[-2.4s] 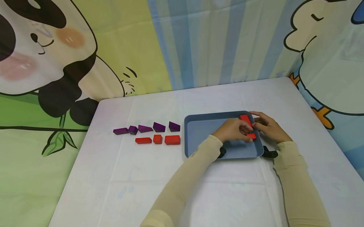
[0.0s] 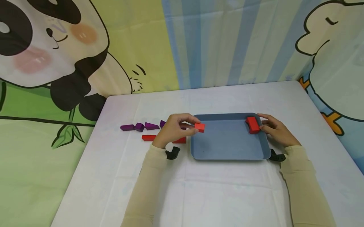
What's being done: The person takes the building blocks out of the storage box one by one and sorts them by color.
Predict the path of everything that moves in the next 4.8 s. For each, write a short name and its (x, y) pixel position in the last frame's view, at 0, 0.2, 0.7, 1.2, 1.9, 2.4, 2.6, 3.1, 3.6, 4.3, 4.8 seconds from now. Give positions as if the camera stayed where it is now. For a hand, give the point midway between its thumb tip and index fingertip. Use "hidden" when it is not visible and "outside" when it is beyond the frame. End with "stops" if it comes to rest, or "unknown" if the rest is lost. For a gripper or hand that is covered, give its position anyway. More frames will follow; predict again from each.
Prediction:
small red block: (200, 127) (189, 127) (160, 126) (143, 128) (135, 135) stops
left hand: (197, 128) (187, 127) (158, 127) (141, 129) (133, 135) (133, 136) (132, 135) (134, 128) (148, 122) (173, 117) (196, 111)

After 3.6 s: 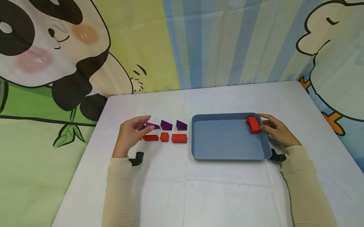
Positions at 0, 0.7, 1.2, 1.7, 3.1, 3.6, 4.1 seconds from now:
left hand: (149, 122) (174, 116) (197, 110) (217, 109) (251, 117) (254, 124) (255, 124)

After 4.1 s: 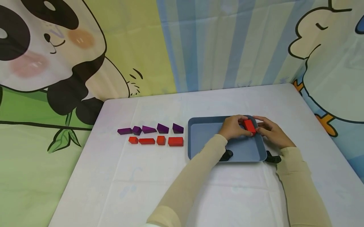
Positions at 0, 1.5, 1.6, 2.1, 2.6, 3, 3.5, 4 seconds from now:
large red block: (250, 127) (220, 125) (213, 127) (184, 132) (147, 136) (126, 138) (118, 139) (121, 140)
left hand: (250, 126) (219, 123) (212, 125) (182, 130) (144, 135) (123, 138) (115, 138) (117, 140)

